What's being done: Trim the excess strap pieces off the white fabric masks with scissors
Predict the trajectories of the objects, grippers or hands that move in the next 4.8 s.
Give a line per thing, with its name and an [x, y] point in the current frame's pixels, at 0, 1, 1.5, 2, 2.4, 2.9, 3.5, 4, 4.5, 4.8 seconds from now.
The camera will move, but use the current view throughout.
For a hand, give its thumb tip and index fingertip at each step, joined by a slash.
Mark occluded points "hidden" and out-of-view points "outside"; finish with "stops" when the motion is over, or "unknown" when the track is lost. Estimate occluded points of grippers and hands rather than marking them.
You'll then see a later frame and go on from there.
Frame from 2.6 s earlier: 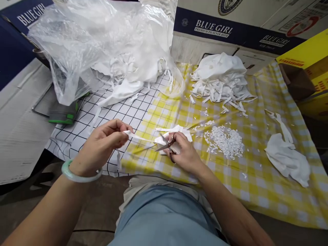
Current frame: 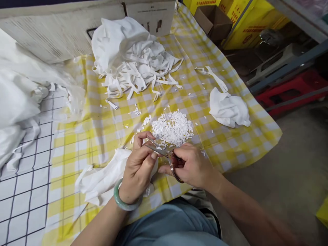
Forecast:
metal scissors: [170, 157] [207, 144] [242, 112] [247, 119] [236, 122] [223, 128] [220, 122] [222, 118] [234, 132] [258, 111]
white fabric mask: [229, 108] [229, 108] [227, 108] [231, 108] [235, 107] [237, 105] [238, 105] [239, 105] [236, 106] [237, 107]
white fabric mask: [105, 179] [99, 108] [96, 73] stops
right hand: [160, 168]/[180, 168] [206, 147]/[212, 144] [232, 113]/[238, 113] [239, 119]/[235, 127] [239, 120]/[229, 138] [224, 130]/[221, 146] [217, 123]/[219, 139] [219, 120]/[223, 136] [226, 135]/[228, 134] [243, 117]/[254, 112]

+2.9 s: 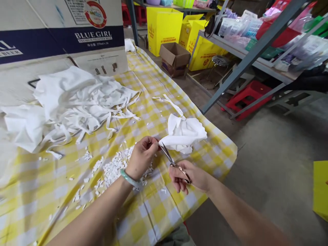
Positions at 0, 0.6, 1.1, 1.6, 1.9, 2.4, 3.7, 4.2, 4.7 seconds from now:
metal scissors: [172, 162] [169, 156] [171, 150] [185, 163] [206, 133] [176, 107] outside outside outside
white fabric mask: [186, 133] [185, 133] [186, 132] [184, 134] [184, 135] [172, 121] hidden hidden hidden
white fabric mask: [25, 126] [25, 126] [25, 126] [25, 126] [25, 126] [25, 126] [6, 132] outside outside
left hand: [161, 143]/[158, 146] [163, 144]/[159, 148] [167, 146]/[164, 149] [117, 148]/[117, 143] [163, 149]/[163, 133] [161, 124]/[170, 111] outside outside outside
right hand: [167, 169]/[174, 182] [161, 161]/[173, 174] [164, 156]/[176, 170] [176, 170]/[183, 165] [196, 141]/[205, 135] [170, 111]/[171, 107] outside outside outside

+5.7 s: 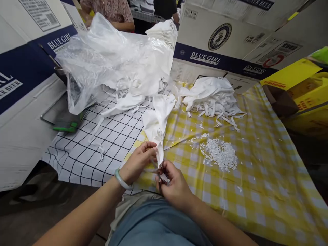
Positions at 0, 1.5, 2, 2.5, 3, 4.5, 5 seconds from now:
metal scissors: [161, 172] [182, 173] [164, 120] [178, 105] hidden [202, 163] [203, 162]
white fabric mask: [160, 118] [162, 123] [161, 113] [161, 127] [179, 134] [183, 136] [185, 136]
white fabric mask: [150, 123] [138, 134] [135, 129] stops
left hand: [161, 148]/[158, 146] [146, 157]/[148, 160] [167, 151]/[161, 145] [169, 150]/[169, 152] [182, 135]/[190, 149] [201, 149]/[198, 161] [202, 151]/[201, 163]
right hand: [157, 183]/[159, 175] [184, 178]/[185, 173] [161, 125]/[162, 121] [173, 111]/[179, 108] unknown

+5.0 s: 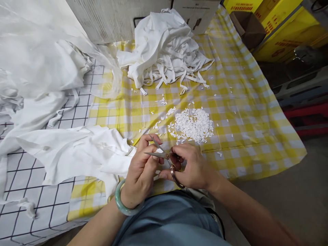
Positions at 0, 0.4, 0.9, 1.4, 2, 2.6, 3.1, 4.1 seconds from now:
metal scissors: [169, 156] [174, 157] [197, 128] [151, 173] [162, 219] [147, 164] [151, 151] [170, 160]
white fabric mask: [108, 152] [110, 152] [98, 152] [84, 153] [112, 144] [96, 143] [109, 140] [120, 140]
right hand: [162, 172]/[179, 167] [166, 166]/[185, 167] [189, 137]/[179, 134] [147, 178]/[134, 201] outside/[153, 233] [111, 189]/[131, 171] [129, 169]/[145, 164] [159, 177]/[179, 170]

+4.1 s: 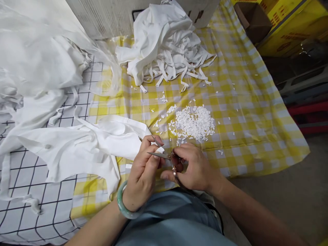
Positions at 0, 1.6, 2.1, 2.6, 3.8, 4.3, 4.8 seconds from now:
metal scissors: [170, 158] outside [116, 133] [95, 162] [136, 170] [157, 165] [159, 163]
white fabric mask: [120, 138] [145, 32] [165, 30] stops
white fabric mask: [64, 152] [64, 152] [64, 152] [60, 169] [123, 163] [103, 170] [108, 165]
left hand: [157, 151]/[165, 162] outside [61, 171]/[65, 170] [90, 202]/[92, 202] [78, 177]/[97, 197] [133, 163]/[142, 174] [141, 161]/[148, 175]
right hand: [159, 175]/[179, 169] outside [116, 146]/[125, 136] [105, 176]/[93, 170] [129, 172]/[136, 169] [145, 187]/[165, 173] [148, 182]/[168, 172]

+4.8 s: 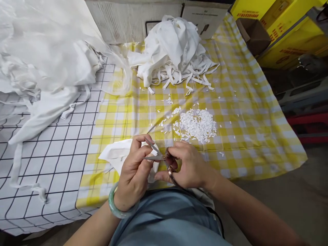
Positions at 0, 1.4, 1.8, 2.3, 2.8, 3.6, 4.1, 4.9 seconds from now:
metal scissors: [165, 159] [196, 130] [122, 137] [138, 141] [136, 175] [99, 182] [158, 153] [169, 153]
white fabric mask: [120, 156] [142, 160] [132, 163] [131, 163] [114, 176] [96, 205] [129, 197] [144, 166]
left hand: [150, 154]/[155, 167] [123, 168]/[126, 164] [103, 151]/[100, 150] [121, 186]/[126, 195] [102, 169]/[109, 164] [57, 200]/[83, 196] [122, 151]/[136, 160] [158, 147]/[163, 159]
right hand: [154, 176]/[173, 168] [184, 140]/[196, 138] [127, 144]/[128, 141] [147, 144]/[143, 145] [130, 186]/[136, 181] [78, 200]/[100, 177] [136, 173]/[153, 157] [161, 168]/[179, 161]

